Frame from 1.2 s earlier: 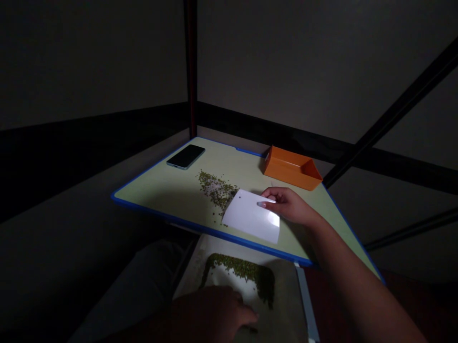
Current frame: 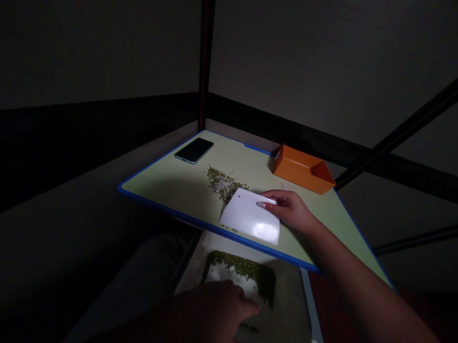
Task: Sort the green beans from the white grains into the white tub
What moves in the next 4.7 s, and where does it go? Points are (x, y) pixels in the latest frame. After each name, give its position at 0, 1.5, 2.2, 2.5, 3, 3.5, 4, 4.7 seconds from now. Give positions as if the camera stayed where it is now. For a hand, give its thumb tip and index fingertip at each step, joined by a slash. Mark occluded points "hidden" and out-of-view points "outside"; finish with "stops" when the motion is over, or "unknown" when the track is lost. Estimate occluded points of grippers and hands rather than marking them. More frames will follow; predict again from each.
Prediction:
white plastic scraper: (250, 216) (265, 211) (273, 190) (275, 194) (271, 204) (276, 198) (272, 206) (275, 203)
left hand: outside/(260, 318) outside/(258, 314) (240, 342)/(251, 309) outside/(258, 315) outside/(260, 324) outside/(260, 322) outside/(261, 322) outside/(258, 322)
right hand: (258, 205)/(256, 201) (275, 201)/(275, 199) (284, 183)/(284, 183) (282, 187)/(285, 187) (278, 193)/(279, 192) (283, 190)/(283, 189) (279, 196)/(278, 194) (283, 194)/(284, 192)

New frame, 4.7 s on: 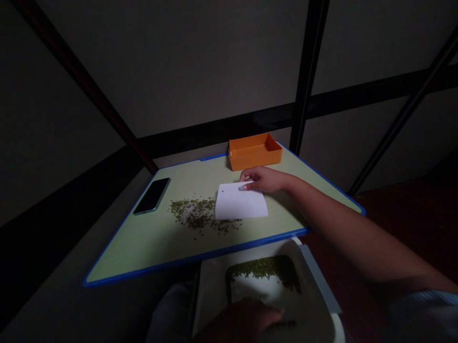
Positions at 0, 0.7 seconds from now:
white plastic scraper: (240, 201) (245, 211)
right hand: (241, 190)/(243, 187) (245, 202)/(246, 197)

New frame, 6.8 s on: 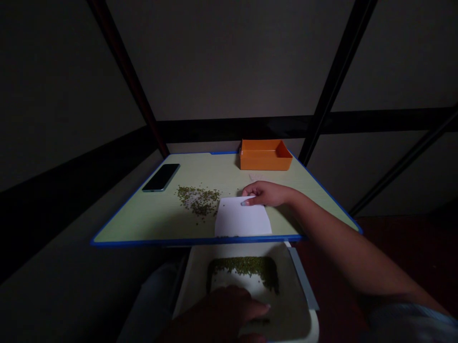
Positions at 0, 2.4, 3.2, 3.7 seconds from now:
white plastic scraper: (243, 216) (240, 210) (245, 191) (241, 200)
left hand: outside/(269, 311) outside/(262, 314) (259, 340)/(262, 310) (258, 335)/(262, 311)
right hand: (242, 208)/(246, 206) (242, 201)/(247, 200) (248, 181)/(255, 183) (243, 192)/(250, 192)

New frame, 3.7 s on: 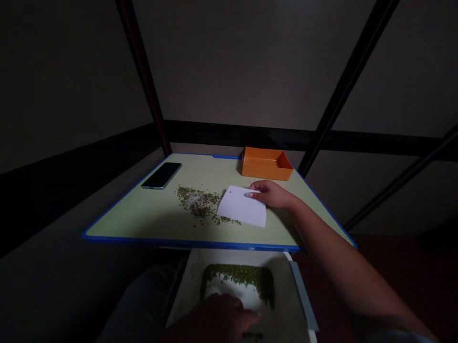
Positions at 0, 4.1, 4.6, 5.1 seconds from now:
white plastic scraper: (243, 206) (246, 210) (251, 214) (252, 214)
right hand: (246, 197)/(251, 198) (249, 200)/(254, 201) (252, 204)/(254, 203) (252, 204)/(255, 204)

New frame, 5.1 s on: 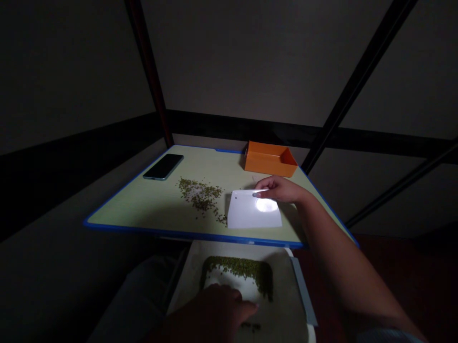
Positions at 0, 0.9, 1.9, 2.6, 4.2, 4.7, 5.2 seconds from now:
white plastic scraper: (254, 209) (254, 202) (250, 200) (265, 208) (254, 212) (251, 211) (249, 211)
right hand: (254, 199)/(256, 199) (256, 192)/(262, 194) (252, 191)/(258, 192) (266, 199)/(271, 198) (254, 204)/(263, 201) stops

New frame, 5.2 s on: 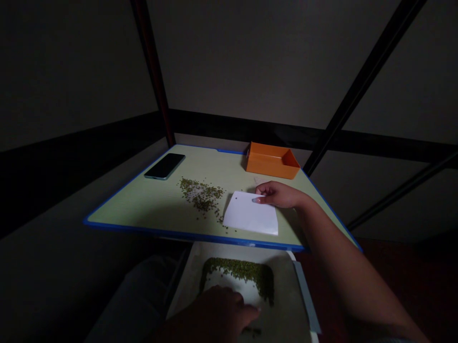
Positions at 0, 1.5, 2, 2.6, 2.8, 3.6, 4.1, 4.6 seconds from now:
left hand: outside/(252, 323) (248, 316)/(243, 299) stops

